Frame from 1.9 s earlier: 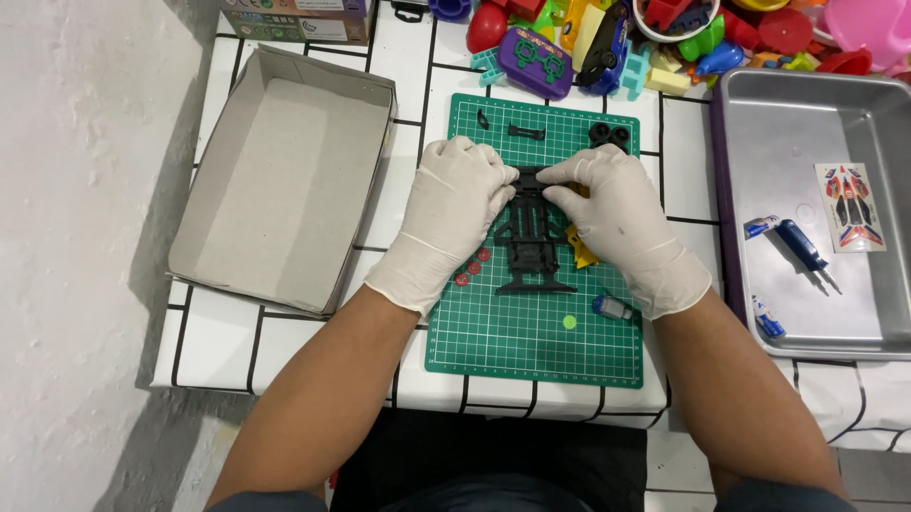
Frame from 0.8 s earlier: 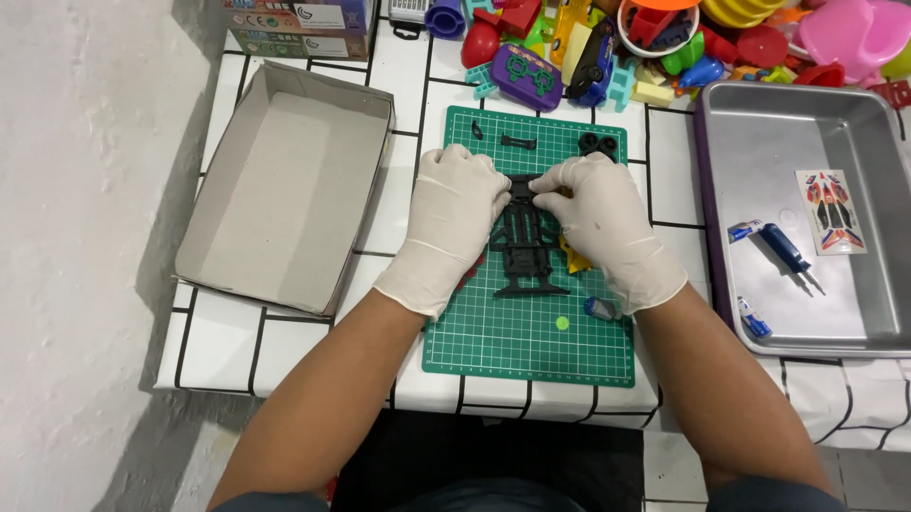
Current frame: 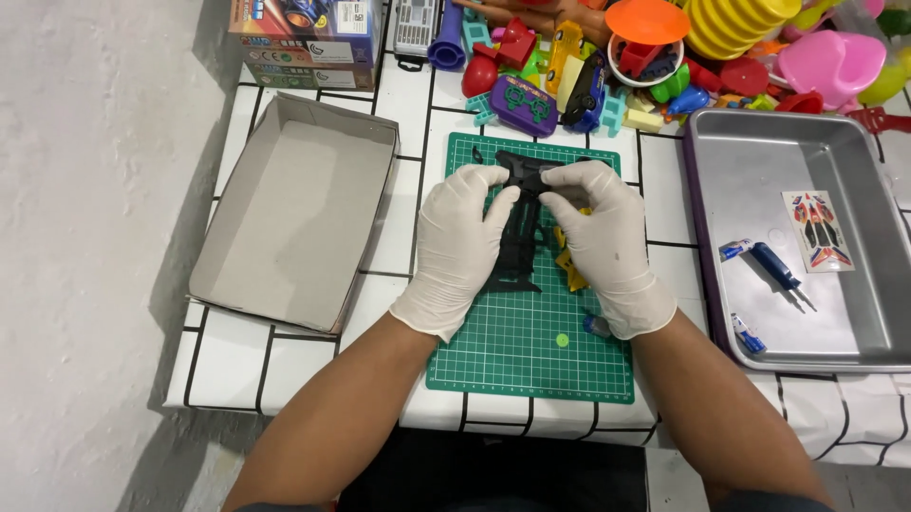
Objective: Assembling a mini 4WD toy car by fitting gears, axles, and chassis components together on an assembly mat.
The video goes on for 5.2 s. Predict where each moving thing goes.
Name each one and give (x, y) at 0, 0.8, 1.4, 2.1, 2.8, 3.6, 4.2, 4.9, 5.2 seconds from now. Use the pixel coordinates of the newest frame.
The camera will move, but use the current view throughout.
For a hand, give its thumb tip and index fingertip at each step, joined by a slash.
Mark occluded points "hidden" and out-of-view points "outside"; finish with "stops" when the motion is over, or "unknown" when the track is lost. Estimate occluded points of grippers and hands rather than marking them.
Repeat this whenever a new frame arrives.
left hand: (516, 188)/(506, 178) (529, 194)/(505, 168) (511, 194)/(511, 166) (522, 198)/(524, 170) (518, 198)/(514, 186) (511, 180)/(504, 179) (532, 193)/(519, 209) (530, 193)/(519, 207) (512, 175)/(513, 189)
right hand: (546, 196)/(547, 175) (561, 179)/(560, 165) (546, 193)/(549, 186) (561, 192)/(546, 192) (559, 207)/(567, 204) (585, 170)/(574, 182) (530, 218)/(525, 186) (536, 212)/(532, 188) (545, 204)/(540, 184)

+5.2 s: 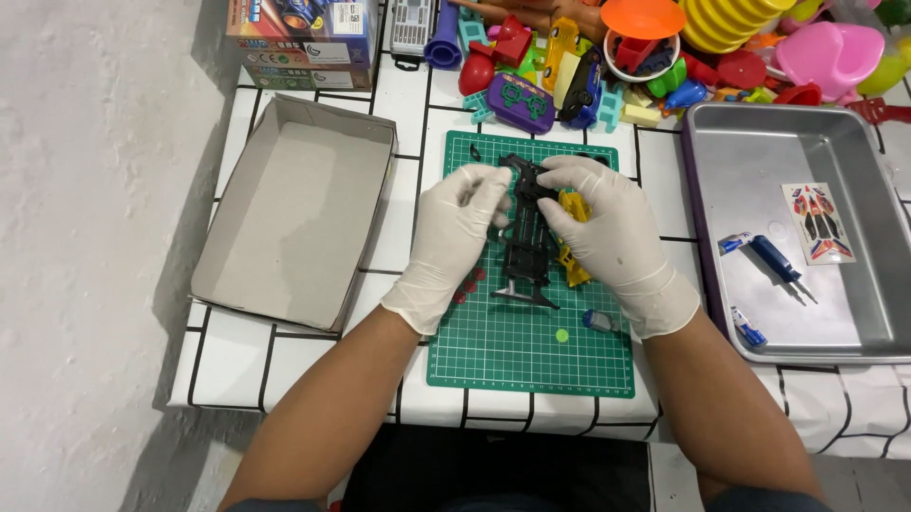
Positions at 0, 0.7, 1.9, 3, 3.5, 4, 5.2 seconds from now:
small metal contact strip: hidden (466, 222) hidden hidden (509, 211) (529, 219) (531, 237)
left hand: (511, 171)/(512, 185) (438, 152)/(448, 134) (483, 228)/(482, 222) (484, 234)/(483, 227) (503, 216)/(499, 217) (530, 219)/(525, 219) (504, 239)/(496, 235)
right hand: (544, 198)/(539, 179) (529, 210)/(528, 199) (554, 176)/(544, 177) (535, 200)/(530, 190) (533, 208)/(527, 196) (525, 219)/(526, 206) (538, 235)/(536, 236)

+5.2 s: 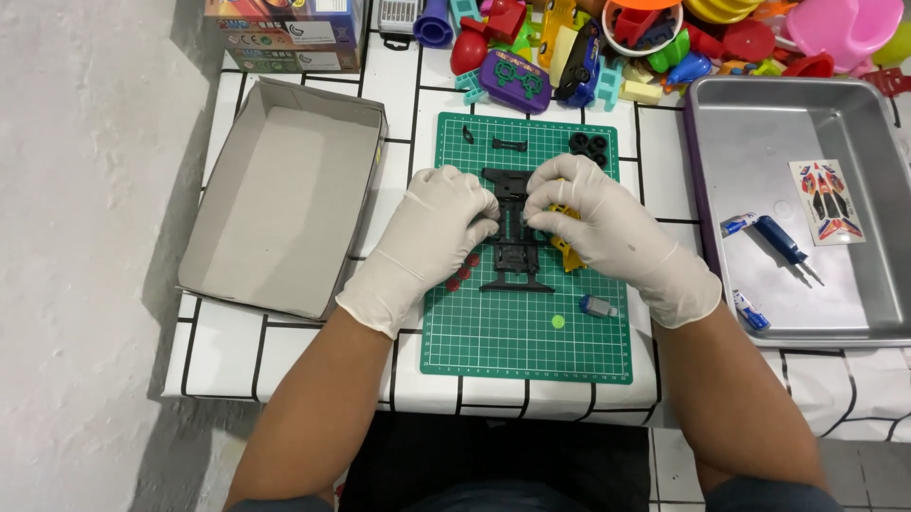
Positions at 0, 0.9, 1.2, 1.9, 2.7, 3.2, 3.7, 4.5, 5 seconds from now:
small metal contact strip: (522, 222) hidden hidden hidden hidden hidden hidden (509, 245) (509, 245)
left hand: (497, 224)/(489, 220) (500, 269)/(492, 230) (499, 272)/(492, 230) (504, 275)/(493, 229) (500, 271)/(490, 227) (501, 271)/(489, 228) (502, 270)/(490, 228) (449, 164)/(461, 155) (466, 220)/(459, 210)
right hand: (531, 219)/(529, 221) (511, 240)/(528, 244) (513, 240)/(526, 242) (513, 245)/(521, 246) (516, 240)/(519, 234) (518, 243)/(520, 237) (517, 236)/(518, 236) (563, 184)/(541, 175) (560, 180)/(549, 176)

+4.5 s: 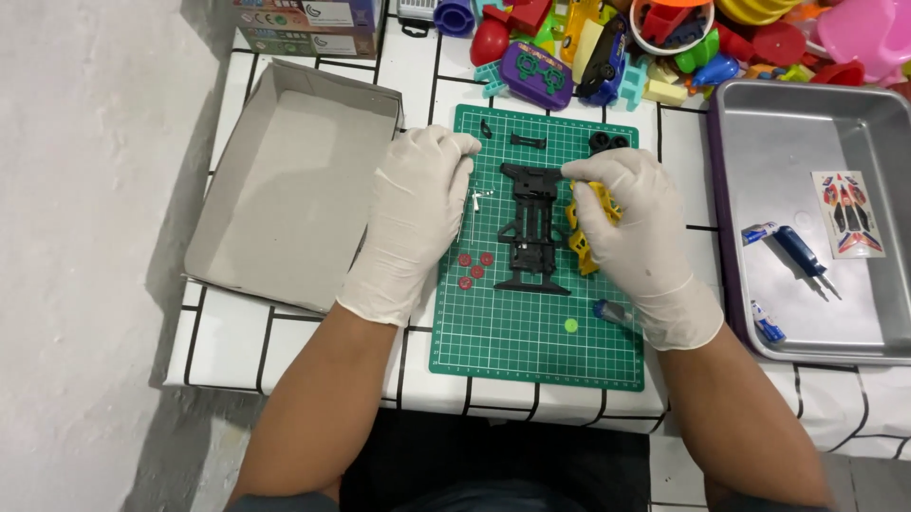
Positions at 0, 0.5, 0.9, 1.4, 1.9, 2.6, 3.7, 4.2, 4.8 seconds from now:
small metal contact strip: (480, 198) (480, 198) (498, 190) (531, 177) (556, 198) (546, 242) hidden hidden (536, 245)
left hand: (468, 160)/(480, 151) (480, 218)/(473, 207) (486, 206)/(474, 208) (524, 178)/(526, 184) (547, 183)/(558, 188) (516, 220)/(532, 184) (517, 283)/(537, 196) (519, 297)/(528, 207) (514, 300)/(535, 197)
right hand: (585, 187)/(563, 176) (582, 183)/(571, 177) (587, 180)/(574, 176) (568, 190)/(567, 158) (555, 197)/(560, 187) (552, 243)/(557, 246) (544, 243)/(554, 247) (540, 241)/(556, 247) (545, 240)/(541, 237)

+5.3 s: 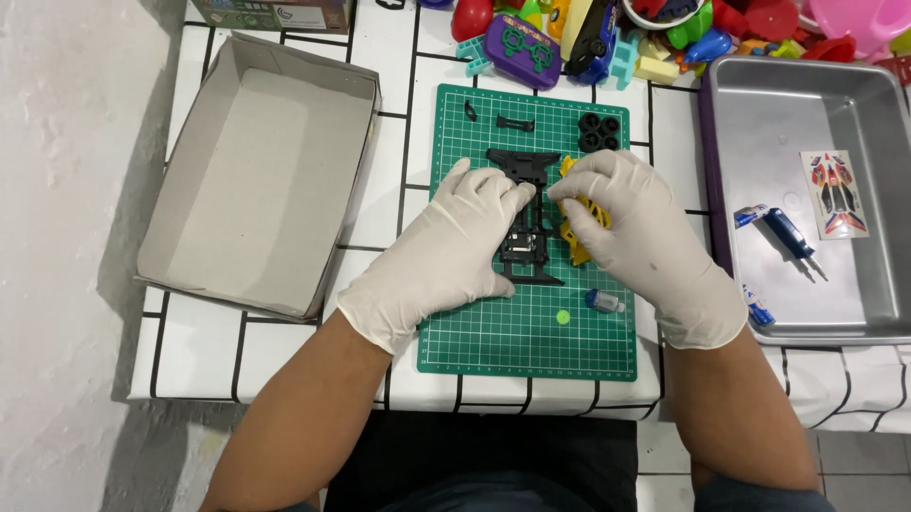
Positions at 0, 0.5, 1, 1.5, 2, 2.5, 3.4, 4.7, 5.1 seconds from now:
left hand: (510, 295)/(526, 186) (506, 292)/(528, 180) (508, 290)/(532, 179) (507, 293)/(526, 182) (509, 291)/(528, 181) (513, 298)/(525, 183) (605, 240)/(579, 223) (618, 246)/(595, 256) (611, 242)/(584, 235)
right hand: (572, 204)/(556, 203) (549, 234)/(540, 226) (545, 236)/(536, 225) (551, 238)/(529, 242) (553, 247)/(530, 255) (581, 198)/(543, 194) (603, 174)/(617, 98) (619, 150)/(637, 90) (620, 160)/(680, 85)

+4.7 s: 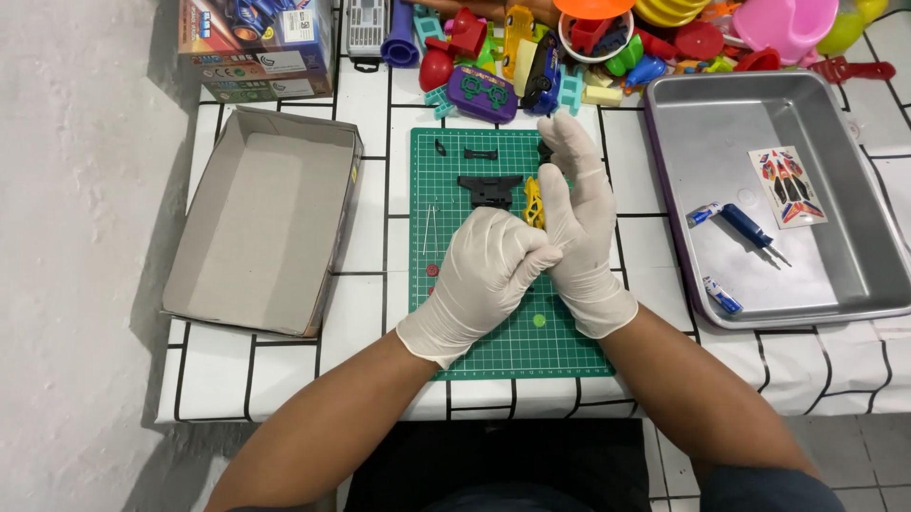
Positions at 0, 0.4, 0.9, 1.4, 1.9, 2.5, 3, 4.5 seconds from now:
left hand: (557, 244)/(542, 256) (548, 240)/(530, 239) (529, 216)/(522, 195) (536, 212)/(515, 207) (535, 218)/(522, 224) (544, 229)/(525, 238) (536, 227)/(517, 221) (542, 238)/(532, 242)
right hand: (543, 164)/(554, 115) (545, 172)/(582, 108) (499, 176)/(505, 124) (468, 198)/(464, 145) (479, 214)/(470, 154) (500, 185)/(504, 132) (529, 183)/(533, 123) (555, 176)/(536, 122)

